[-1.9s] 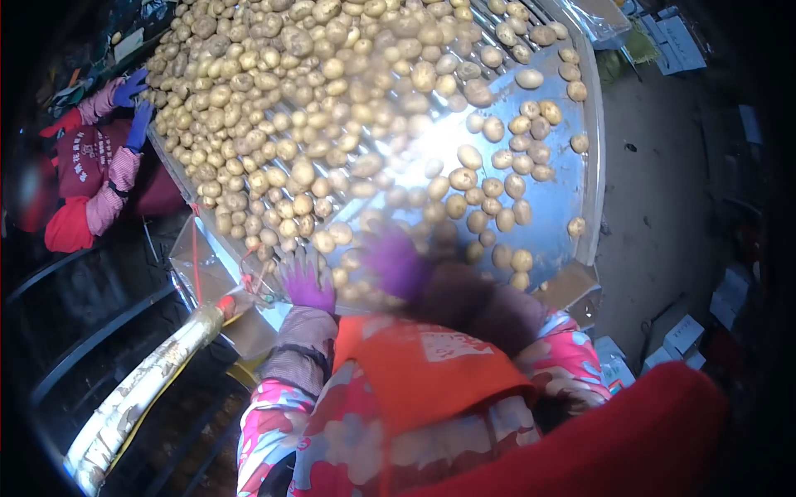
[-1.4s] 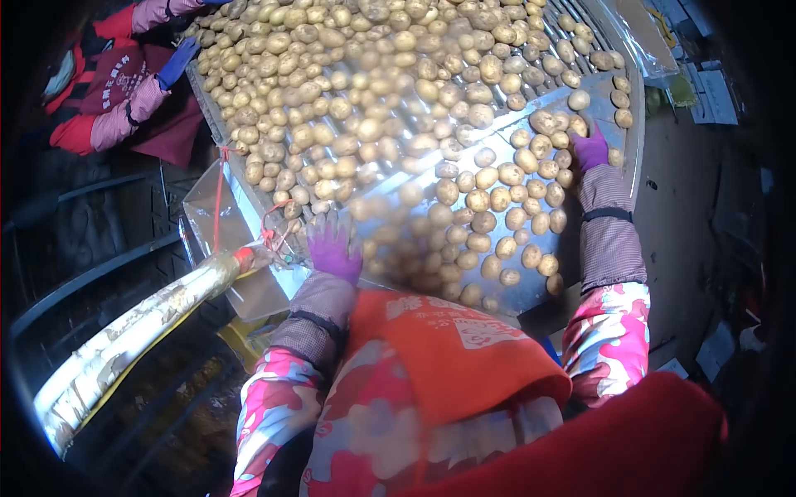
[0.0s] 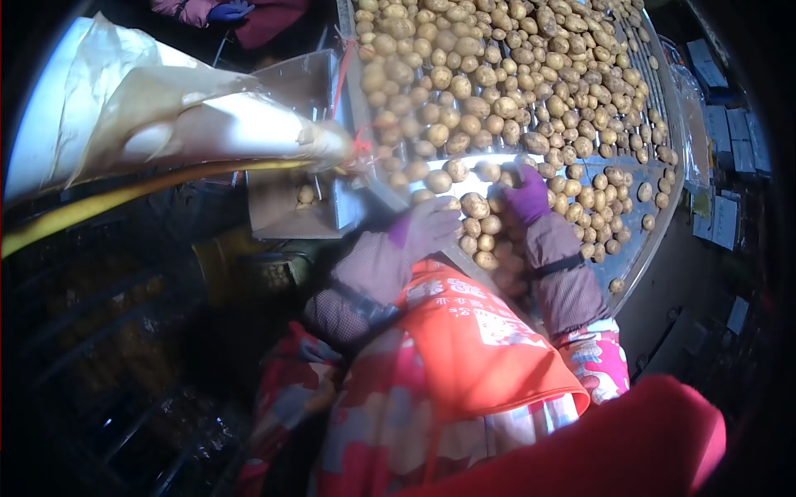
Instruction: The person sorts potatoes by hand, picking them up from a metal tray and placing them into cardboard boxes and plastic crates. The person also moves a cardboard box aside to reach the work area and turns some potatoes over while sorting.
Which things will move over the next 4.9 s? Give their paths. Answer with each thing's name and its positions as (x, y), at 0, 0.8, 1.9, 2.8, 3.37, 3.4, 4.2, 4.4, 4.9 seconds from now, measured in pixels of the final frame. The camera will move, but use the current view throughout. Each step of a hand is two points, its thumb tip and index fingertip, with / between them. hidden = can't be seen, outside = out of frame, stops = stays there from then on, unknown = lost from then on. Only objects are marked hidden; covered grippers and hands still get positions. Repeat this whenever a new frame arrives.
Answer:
left hand: (432, 201)/(449, 203) (355, 216)/(370, 215) (449, 200)/(453, 201) (502, 229)/(508, 230) (331, 203)/(349, 209) (342, 207)/(360, 215) (461, 207)/(469, 178) stops
right hand: (498, 187)/(501, 166) (474, 224)/(476, 205) (506, 251)/(509, 230) (528, 244)/(527, 229) (510, 193)/(513, 175) (504, 193)/(506, 176) (558, 282)/(571, 273) (609, 247)/(622, 245) (509, 268)/(508, 249)

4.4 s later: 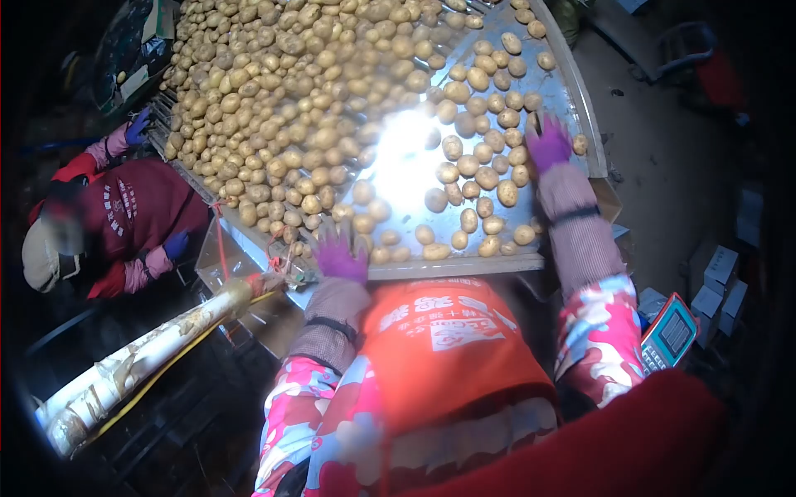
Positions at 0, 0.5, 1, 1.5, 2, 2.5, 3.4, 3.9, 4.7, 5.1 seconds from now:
blemished oval potato: hidden hidden (497, 160) (498, 208) (460, 240) hidden hidden hidden hidden hidden
left hand: (363, 241)/(346, 217) (362, 243)/(345, 216) (362, 243)/(345, 217) (369, 240)/(351, 215) (447, 226)/(475, 234) (401, 242)/(396, 232) (342, 237)/(353, 227) stops
right hand: (526, 129)/(539, 112) (437, 249)/(425, 235) (499, 166)/(500, 151) (492, 220)/(500, 194) (527, 250)/(528, 237) (489, 192)/(481, 183) (456, 219)/(453, 206) (521, 85)/(530, 67) (544, 137)/(549, 115) (524, 201)/(527, 171)

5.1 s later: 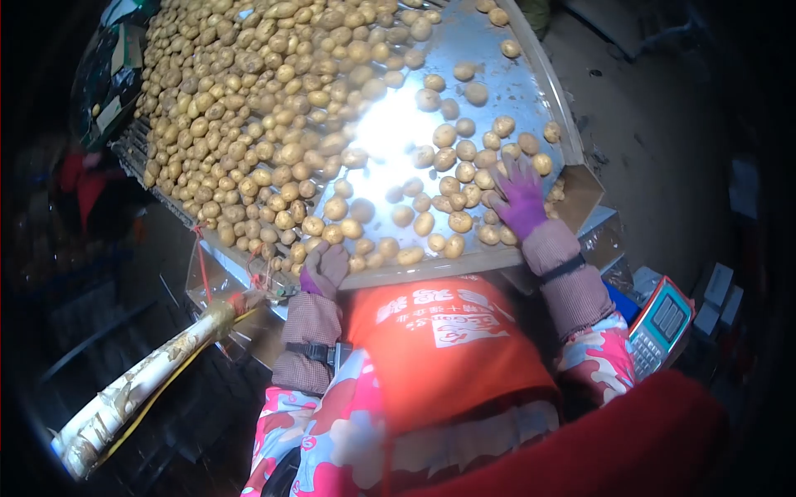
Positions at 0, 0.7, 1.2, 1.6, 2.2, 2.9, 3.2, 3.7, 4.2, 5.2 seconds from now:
left hand: (314, 248)/(325, 242) (315, 246)/(324, 238) (318, 248)/(330, 242) (317, 248)/(330, 245) (319, 247)/(331, 243) (320, 248)/(331, 244) (318, 249)/(330, 245) (316, 249)/(329, 244) (315, 249)/(329, 244) (323, 288)/(336, 282)
right hand: (494, 197)/(495, 166) (506, 248)/(522, 220) (479, 220)/(484, 195) (439, 108)/(446, 75) (476, 115)/(483, 96) (508, 231)/(513, 200) (470, 240)/(470, 204) (477, 137)/(484, 109) (497, 225)/(496, 205) (515, 190)/(510, 170)

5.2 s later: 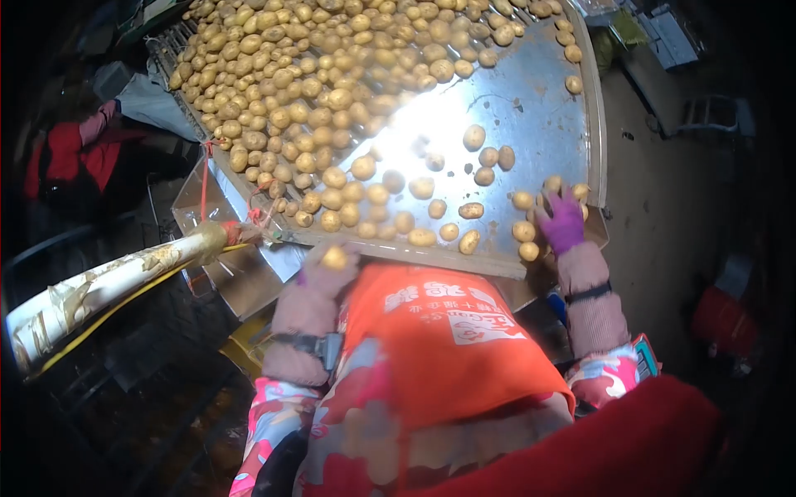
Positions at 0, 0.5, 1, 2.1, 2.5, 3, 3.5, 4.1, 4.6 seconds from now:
large oval potato: hidden hidden hidden (305, 259) (389, 203) (543, 56) hidden hidden hidden
left hand: (328, 243)/(343, 240) (274, 268)/(285, 261) (327, 210)/(339, 204) (281, 251)/(307, 235) (353, 219)/(380, 211) (341, 217)/(314, 196) stops
right hand: (541, 209)/(542, 189) (419, 195)/(420, 174) (387, 125)/(385, 113) (352, 242)/(328, 228) (384, 221)/(376, 196) (524, 40)/(535, 40) (543, 77)/(556, 63) (537, 226)/(553, 204) (465, 202)/(466, 170)

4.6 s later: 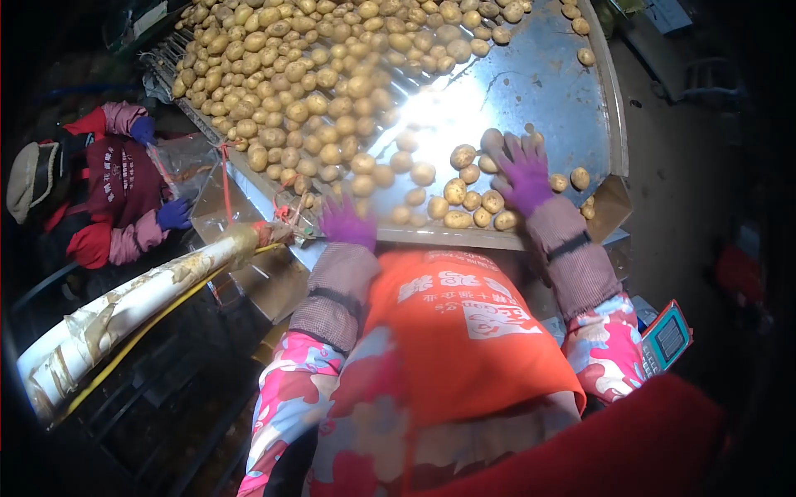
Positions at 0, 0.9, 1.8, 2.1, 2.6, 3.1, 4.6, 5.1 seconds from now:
left hand: (373, 207)/(341, 185) (440, 199)/(438, 162) (577, 226)/(581, 213) (549, 224)/(558, 213) (493, 205)/(504, 191) (453, 183)/(459, 165) (492, 145)/(492, 131) (496, 138)/(499, 121)
right hand: (498, 180)/(496, 148) (546, 231)/(554, 207) (506, 264)/(509, 254) (553, 248)/(562, 238) (553, 216)/(561, 202) (541, 166)/(549, 150) (547, 49)/(571, 51) (525, 68)/(526, 63)

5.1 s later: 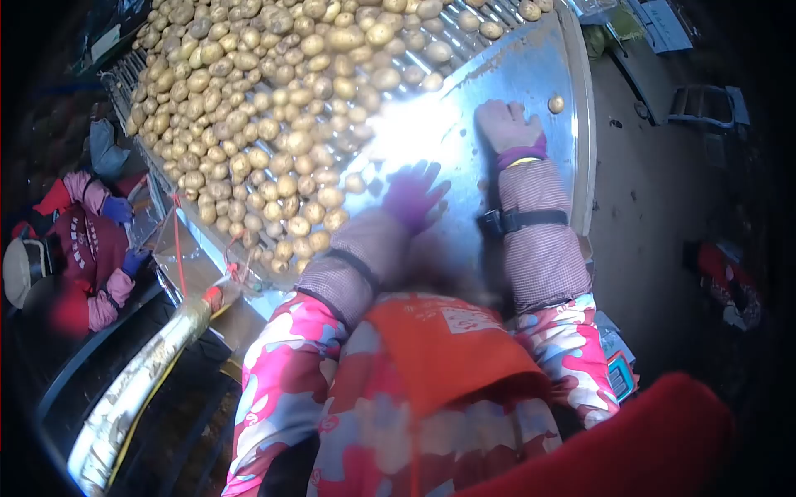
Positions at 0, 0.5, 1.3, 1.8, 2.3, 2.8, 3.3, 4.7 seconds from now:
small round potato: (556, 104) (556, 149) (551, 206) hidden hidden hidden hidden hidden
left hand: (442, 201)/(447, 182) (469, 244)/(486, 244) (395, 233)/(384, 204) (289, 253)/(265, 238) (292, 259)/(269, 245) (290, 254)/(265, 239) (290, 257)/(261, 243) (288, 255)/(257, 242)
right hand: (486, 120)/(488, 111) (489, 123)/(490, 87) (541, 206)/(563, 192) (393, 145)/(400, 117) (292, 108)/(326, 79) (411, 181)/(423, 165) (487, 236)/(476, 212) (365, 233)/(348, 229)

